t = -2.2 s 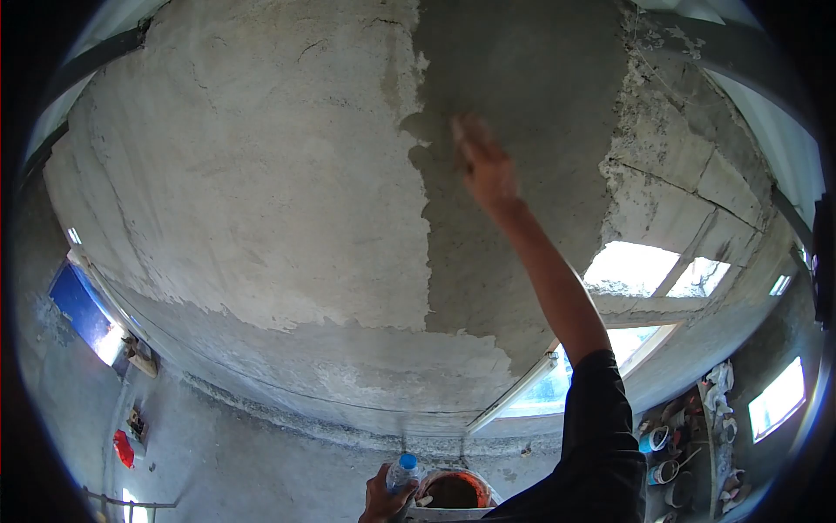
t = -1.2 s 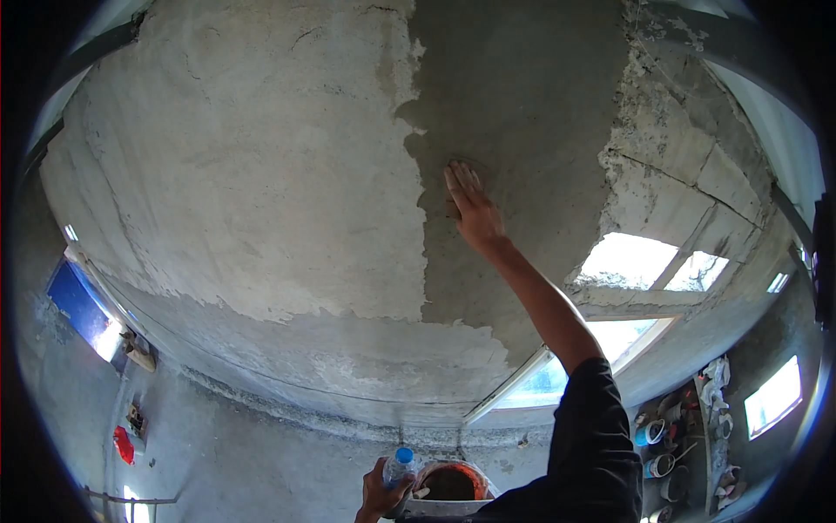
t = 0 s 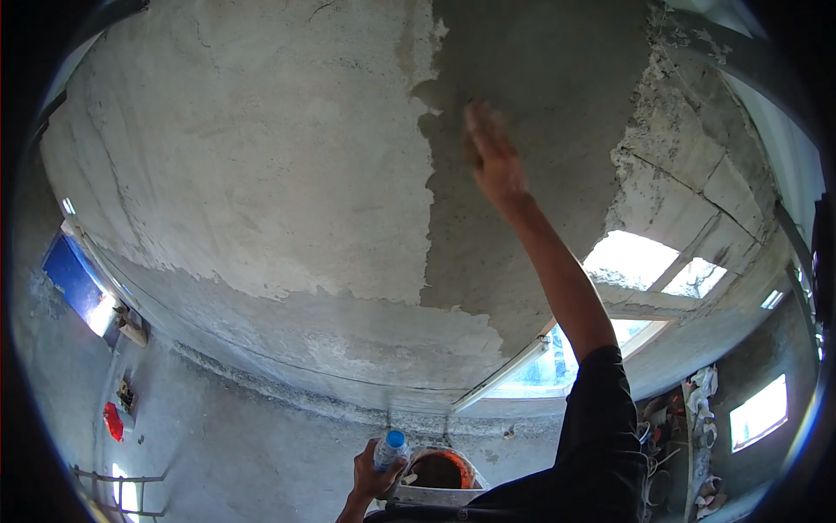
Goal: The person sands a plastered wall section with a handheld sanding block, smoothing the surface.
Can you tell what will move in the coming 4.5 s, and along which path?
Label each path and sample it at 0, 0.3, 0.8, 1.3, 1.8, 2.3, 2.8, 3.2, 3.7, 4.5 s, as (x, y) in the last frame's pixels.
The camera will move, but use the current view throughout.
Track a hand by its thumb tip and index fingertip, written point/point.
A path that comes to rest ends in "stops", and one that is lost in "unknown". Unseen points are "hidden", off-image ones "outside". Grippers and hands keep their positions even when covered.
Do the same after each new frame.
clear plastic water bottle with blue cap: (389, 454) (390, 453) (389, 453) (392, 451) (389, 455) (389, 457) (390, 458) (398, 454) (402, 448) (437, 458)
gray-brown sanding sponge block: (479, 133) (469, 137) (485, 128) (515, 120) (512, 125) (475, 163) (545, 127) (571, 122) (461, 356) (474, 425)
left hand: (406, 460)/(389, 445) (408, 458)/(389, 443) (407, 459)/(388, 445) (410, 459)/(391, 444) (407, 460)/(387, 446) (407, 461)/(388, 448) (406, 463)/(387, 449) (415, 460)/(396, 445) (418, 452)/(398, 440) (465, 460)/(434, 445)
right hand: (474, 152)/(470, 109) (470, 153)/(455, 119) (480, 144)/(471, 111) (509, 133)/(505, 100) (510, 138)/(510, 102) (471, 177)/(462, 146) (535, 137)/(541, 104) (556, 130)/(573, 99) (460, 353)/(457, 341) (475, 422)/(475, 418)

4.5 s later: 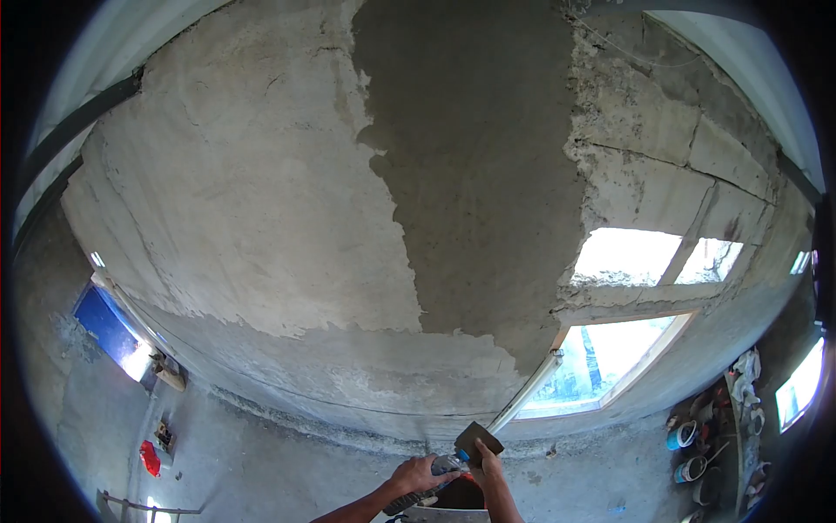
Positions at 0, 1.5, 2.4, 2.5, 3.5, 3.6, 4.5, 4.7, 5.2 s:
clear plastic water bottle with blue cap: (434, 475) (398, 452) (399, 453) (400, 453) (392, 458) stops
gray-brown sanding sponge block: (478, 443) (504, 147) (514, 140) (461, 155) (534, 153) (499, 145) (463, 150) (517, 142) (466, 159)
left hand: (458, 476)/(434, 463) (412, 457)/(397, 445) (412, 457)/(399, 446) (414, 456)/(400, 445) (406, 462)/(391, 450) stops
right hand: (477, 441)/(479, 437) (502, 164)/(502, 132) (504, 146)/(517, 120) (459, 170)/(455, 142) (526, 161)/(531, 132) (491, 155)/(496, 127) (463, 165)/(458, 133) (505, 161)/(499, 131) (475, 171)/(466, 138)

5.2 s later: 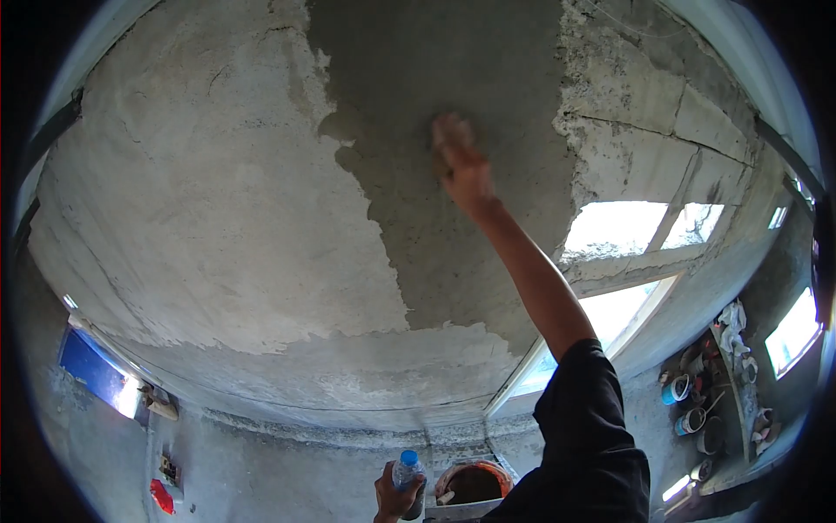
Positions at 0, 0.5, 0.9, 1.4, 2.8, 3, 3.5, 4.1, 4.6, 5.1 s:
gray-brown sanding sponge block: (448, 141) (472, 145) (509, 107) (491, 121) (468, 133) (537, 89) (538, 83) (463, 128) (449, 133) (423, 171)
left hand: (421, 475)/(405, 468) (423, 480)/(411, 467) (433, 480)/(407, 458) (426, 480)/(406, 466) (428, 483)/(404, 460) (430, 484)/(407, 462) (431, 481)/(416, 466) (434, 487)/(418, 469) (434, 479)/(414, 470) (431, 480)/(411, 471)
right hand: (457, 154)/(448, 118) (476, 154)/(465, 120) (503, 125)/(500, 88) (494, 137)/(494, 98) (473, 144)/(457, 110) (527, 107)/(527, 67) (528, 99)/(527, 63) (465, 151)/(446, 119) (451, 153)/(433, 126) (428, 194)/(403, 167)

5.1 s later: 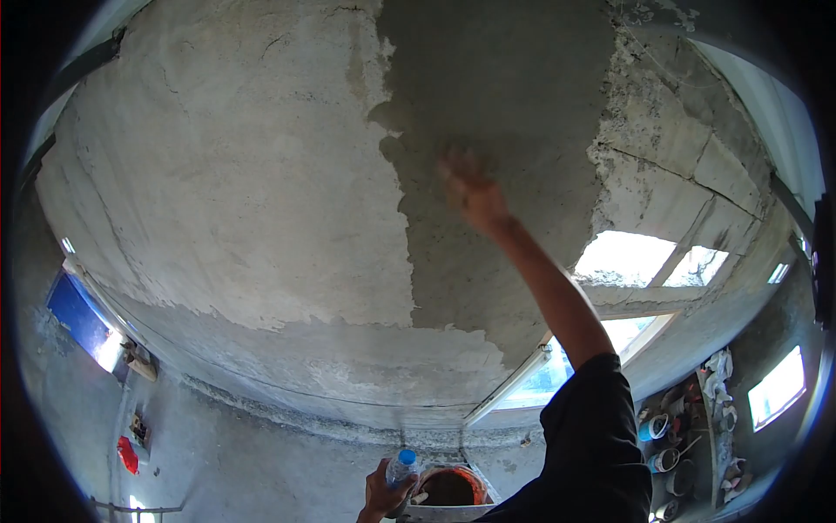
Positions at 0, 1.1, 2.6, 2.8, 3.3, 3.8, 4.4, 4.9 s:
clear plastic water bottle with blue cap: (401, 472) (453, 473) (388, 470) (385, 470) (390, 470) (385, 470) (373, 470) (369, 472)
gray-brown sanding sponge block: (461, 174) (504, 445) (581, 127) (600, 115) (595, 108) (579, 103) (605, 124) (594, 125)
left hand: (418, 476)/(399, 465) (473, 485)/(450, 462) (405, 472)/(389, 454) (401, 471)/(383, 453) (406, 472)/(387, 452) (402, 472)/(383, 451) (389, 471)/(372, 454) (385, 475)/(365, 458)
right hand: (461, 197)/(444, 166) (503, 440)/(508, 435) (576, 131)/(588, 103) (588, 127)/(606, 101) (588, 118)/(605, 97) (574, 115)/(593, 90) (594, 132)/(602, 99) (587, 136)/(592, 101)

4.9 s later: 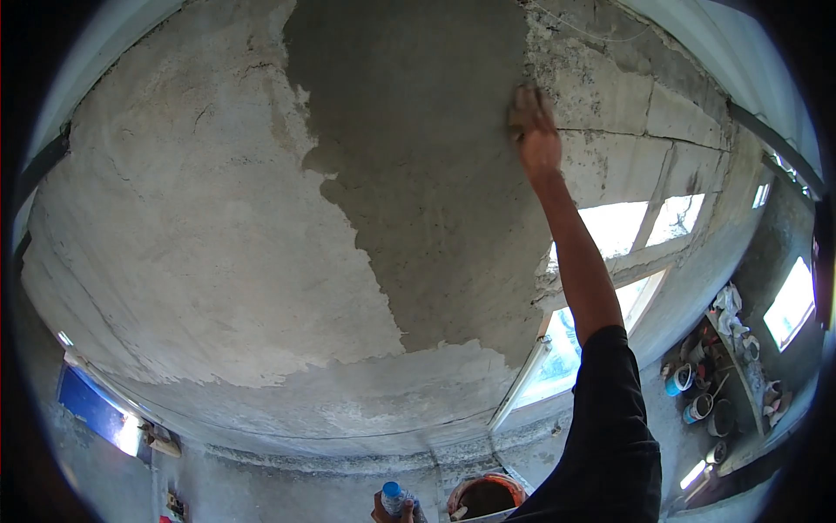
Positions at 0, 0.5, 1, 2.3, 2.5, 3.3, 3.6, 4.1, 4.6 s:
gray-brown sanding sponge block: (525, 111) (518, 109) (527, 107) (514, 90) (539, 92) (507, 95) (529, 88) (519, 118) (514, 148)
left hand: (410, 501)/(388, 489) (413, 499)/(394, 488) (413, 501)/(395, 489) (413, 500)/(402, 490) (414, 501)/(401, 491) (416, 504)/(407, 494) (415, 501)/(398, 490) stops
right hand: (523, 124)/(517, 88) (526, 122)/(522, 84) (531, 125)/(531, 87) (521, 103)/(521, 65) (521, 105)/(520, 69) (503, 109)/(499, 76) (521, 103)/(527, 66) (519, 133)/(508, 100) (517, 155)/(505, 126)

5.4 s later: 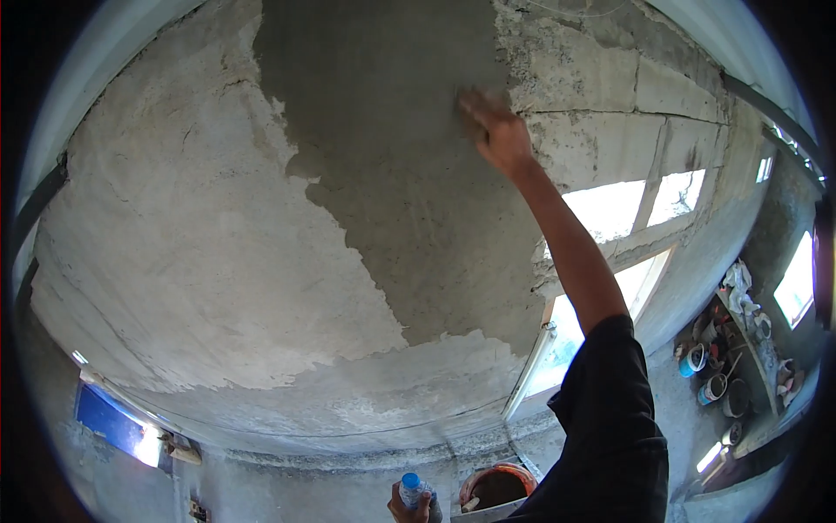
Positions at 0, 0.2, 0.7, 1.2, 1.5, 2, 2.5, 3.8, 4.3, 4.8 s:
clear plastic water bottle with blue cap: (413, 494) (415, 494) (414, 495) (415, 494) (417, 496) (417, 493) (449, 483) (451, 495) (417, 496) (406, 494)
gray-brown sanding sponge block: (477, 115) (486, 108) (470, 93) (489, 93) (487, 160) (473, 238) (496, 453) (481, 330) (326, 163) (337, 174)
left hand: (427, 494)/(407, 481) (430, 494)/(408, 481) (431, 495)/(410, 482) (433, 494)/(410, 480) (433, 497)/(412, 483) (431, 496)/(414, 484) (474, 478)/(444, 470) (468, 497)/(448, 482) (434, 494)/(413, 484) (421, 492)/(402, 483)
right hand: (483, 115)/(469, 93) (482, 117)/(471, 90) (474, 106)/(461, 82) (496, 116)/(482, 80) (493, 170)/(481, 142) (474, 242)/(467, 237) (493, 447)/(494, 445) (482, 328)/(482, 320) (332, 170)/(307, 151) (347, 182)/(316, 160)

